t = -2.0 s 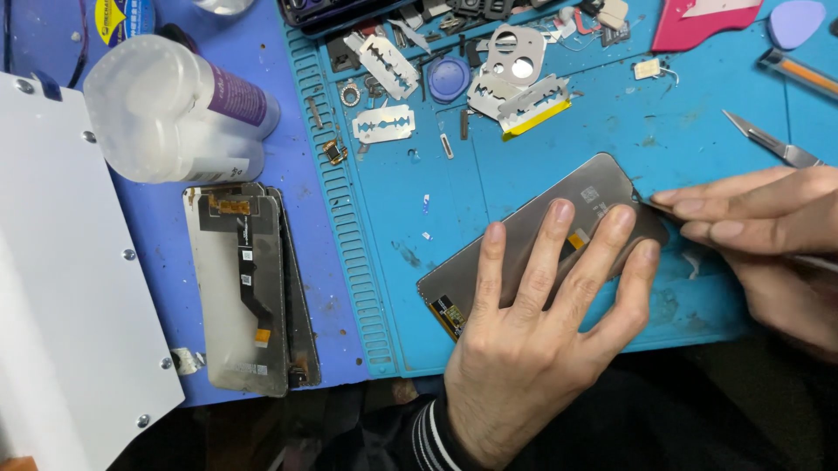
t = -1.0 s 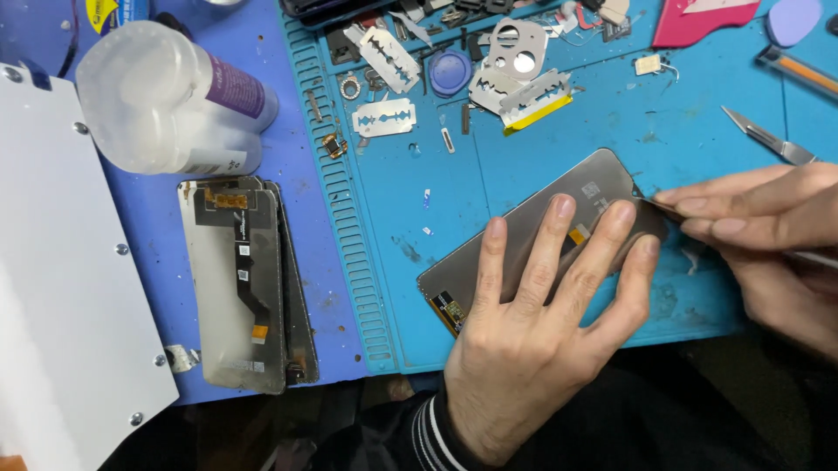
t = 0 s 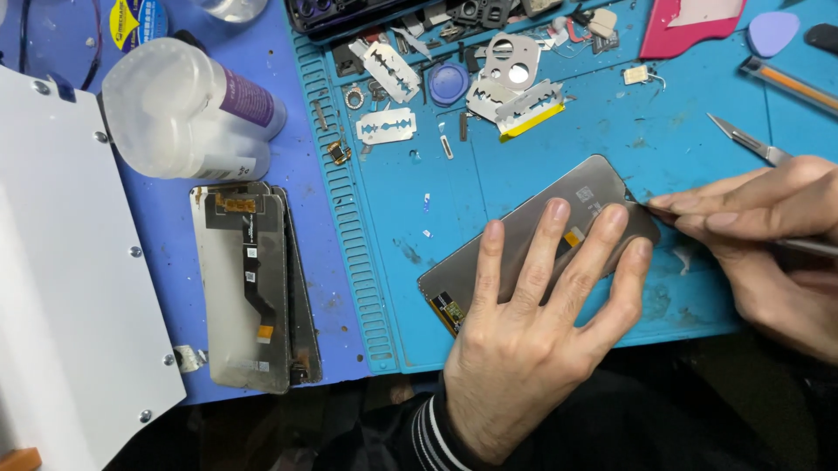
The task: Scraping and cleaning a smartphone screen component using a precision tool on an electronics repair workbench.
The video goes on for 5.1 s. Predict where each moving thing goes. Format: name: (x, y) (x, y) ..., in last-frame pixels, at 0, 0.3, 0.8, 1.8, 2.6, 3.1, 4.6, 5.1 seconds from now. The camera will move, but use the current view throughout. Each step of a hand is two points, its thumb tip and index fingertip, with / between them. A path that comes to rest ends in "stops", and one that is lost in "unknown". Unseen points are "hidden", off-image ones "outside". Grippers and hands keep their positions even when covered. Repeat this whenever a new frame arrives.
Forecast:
precision scraper knife with round metal handle: (767, 238) (766, 243) (763, 261) (759, 270) (752, 261) (749, 268) (781, 305) (779, 303)
left hand: (626, 270)/(643, 249) (629, 269)/(642, 253) (621, 272)/(642, 251) (620, 273)/(640, 253) (616, 275)/(638, 251) (619, 275)/(639, 254) (631, 294)/(655, 279) (629, 292)/(655, 272)
right hand: (678, 203)/(664, 217) (680, 206)/(664, 210) (678, 218)/(663, 227) (687, 227)/(658, 225) (676, 231)/(649, 229) (676, 231)/(654, 236) (692, 250)/(684, 270) (689, 248)/(678, 265)

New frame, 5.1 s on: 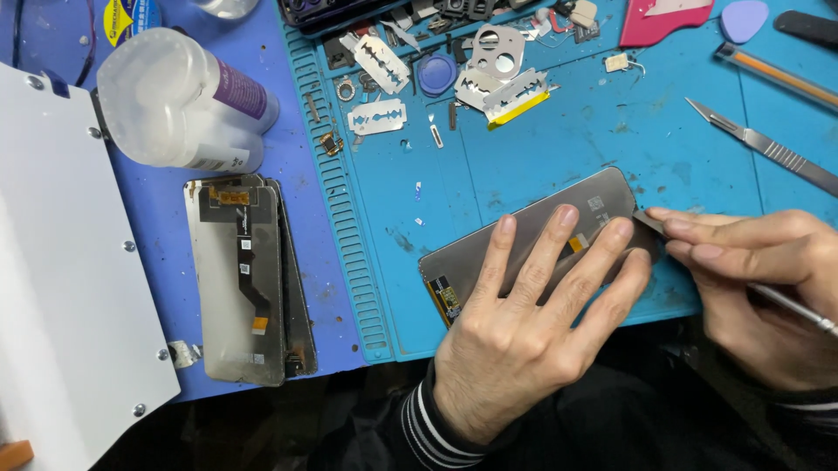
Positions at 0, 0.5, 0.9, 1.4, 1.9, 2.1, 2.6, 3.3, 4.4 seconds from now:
grey smartphone display panel with notch: (540, 258) (541, 259) (541, 258) (537, 255) (540, 258) (546, 257) (543, 258) (542, 259) (540, 278)
precision scraper knife with round metal handle: (763, 289) (758, 298) (753, 303) (752, 294) (760, 289) (760, 292) (761, 281) (769, 279) (737, 257)
left hand: (617, 280)/(641, 259) (619, 281)/(645, 257) (619, 282)/(646, 257) (620, 280)/(645, 256) (618, 284)/(648, 257) (620, 284)/(649, 258) (621, 285)/(650, 259) (623, 288)/(653, 259) (649, 315)/(656, 285)
right hand: (676, 240)/(666, 257) (677, 249)/(661, 250) (675, 254)/(656, 248) (682, 259)/(669, 254) (675, 248)/(654, 252) (677, 254)/(658, 252) (681, 247)/(658, 243) (682, 229)/(675, 255) (679, 265)/(656, 220)

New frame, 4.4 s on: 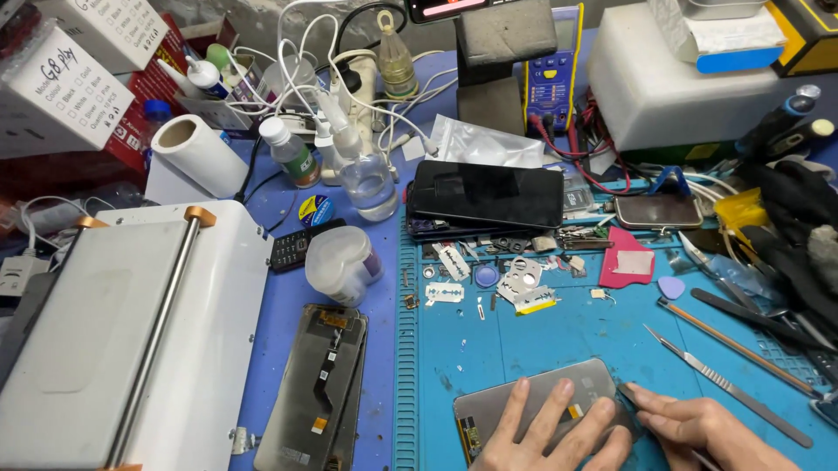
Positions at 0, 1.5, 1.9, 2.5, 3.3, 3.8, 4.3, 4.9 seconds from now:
grey smartphone display panel with notch: (545, 421) (540, 403) (542, 401) (542, 404) (550, 405) stops
precision scraper knife with round metal handle: (697, 453) hidden hidden (779, 342) hidden hidden hidden (808, 387)
left hand: (623, 463)/(621, 432) (607, 447)/(609, 417) (611, 449)/(614, 416) (596, 438)/(614, 424) (623, 448)/(620, 422) (620, 459)/(611, 422) (620, 450)/(612, 427) (606, 449)/(623, 430)

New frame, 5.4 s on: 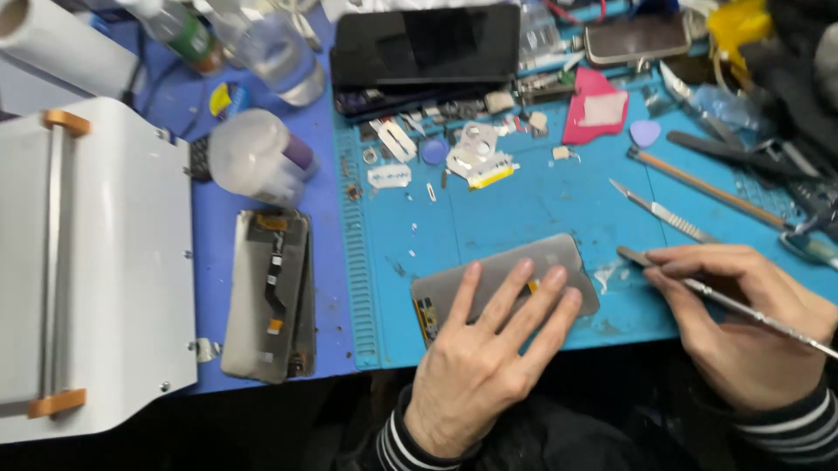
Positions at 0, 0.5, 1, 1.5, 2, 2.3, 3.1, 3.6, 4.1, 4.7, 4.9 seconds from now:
precision scraper knife with round metal handle: (728, 302) (695, 323) (705, 367) (688, 373) (701, 382) (690, 363) (662, 339) (660, 333) (659, 332) (664, 343) (666, 335)
left hand: (551, 329)/(576, 296) (568, 309)/(576, 295) stops
right hand: (655, 261)/(667, 268) (608, 281)/(633, 300) (633, 328)/(623, 310) (628, 343)/(609, 306) (638, 349)/(620, 320) (620, 329)/(607, 306) (597, 297)/(607, 299) (595, 292)/(607, 295) (594, 289)/(606, 295) (593, 293)/(608, 301) (596, 284)/(604, 297)

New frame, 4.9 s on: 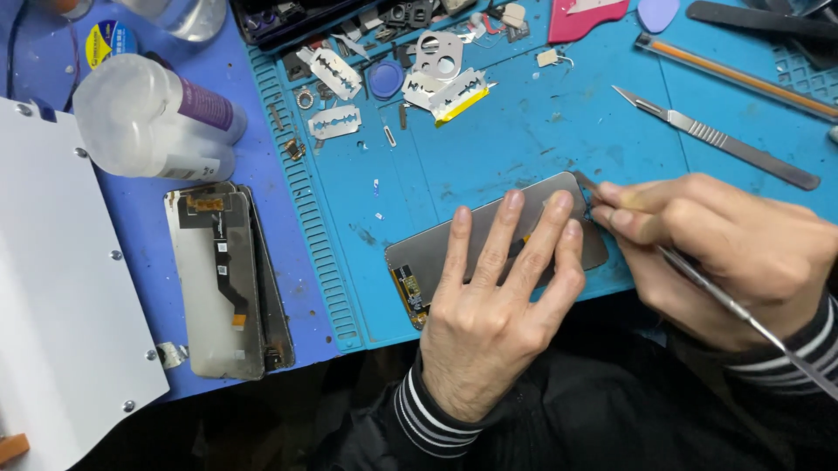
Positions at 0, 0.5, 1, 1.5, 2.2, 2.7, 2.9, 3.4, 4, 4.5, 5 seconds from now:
grey smartphone display panel with notch: (496, 249) (502, 255) (523, 274) (519, 262) (498, 274) (568, 309) (601, 306) (579, 324) (553, 360) (530, 349) (524, 347)
precision scraper knife with round metal handle: (700, 279) (781, 281) (780, 262) (774, 266) (771, 261) (778, 256) (787, 244) (792, 240) (721, 252) (789, 217) (695, 227)
left hand: (567, 248)/(577, 231) (561, 255)/(582, 228) (564, 302)/(517, 230) (553, 306)/(502, 201) (433, 359)/(452, 337) (538, 343)/(543, 322) (581, 338)/(596, 323) (584, 363)/(607, 321) (553, 371)/(583, 325) (540, 343)/(550, 353) (531, 339)/(542, 355)
right hand: (610, 217)/(622, 234) (684, 233)/(695, 251) (694, 210)/(723, 235) (692, 210)/(717, 231) (692, 210)/(720, 229) (690, 209)/(725, 227) (705, 193)/(737, 222) (707, 205)/(750, 222) (634, 241)/(641, 255) (717, 214)/(677, 236) (610, 232)/(605, 240)

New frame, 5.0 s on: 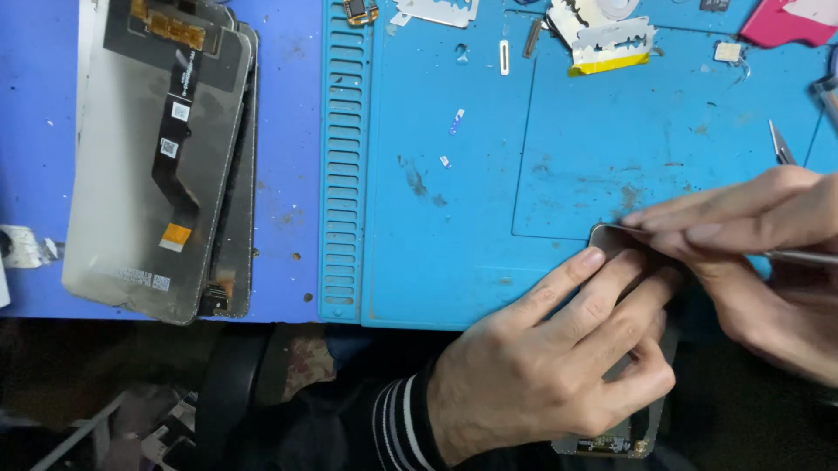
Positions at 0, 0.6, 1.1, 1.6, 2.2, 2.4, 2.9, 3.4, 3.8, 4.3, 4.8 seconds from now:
grey smartphone display panel with notch: (621, 340) (634, 347) (639, 349) (639, 349) (640, 346) (640, 345) (641, 347) (639, 346) (635, 349) (639, 365) (552, 323)
precision scraper knife with round metal handle: (770, 255) (766, 235) (805, 230) (804, 235) (782, 257) (801, 255) (791, 227) (782, 221) (778, 217) (772, 237) (786, 255)
left hand: (650, 336)/(636, 352) (662, 333)/(646, 356) (676, 330)/(653, 354) (680, 333)/(657, 348) (680, 333)/(658, 349) (677, 332)/(656, 349) (671, 331)/(656, 350) (666, 332)/(652, 346) (668, 339)/(652, 348) (658, 380)/(667, 331) (560, 412)/(621, 382)
right hand: (670, 233)/(654, 239) (666, 220)/(645, 231) (690, 227)/(667, 224) (737, 231)/(687, 225) (679, 220)/(665, 246) (685, 227)/(664, 241) (686, 230)/(656, 234) (677, 209)/(677, 234) (673, 203)/(669, 229) (665, 232)/(694, 235) (704, 242)/(681, 238)

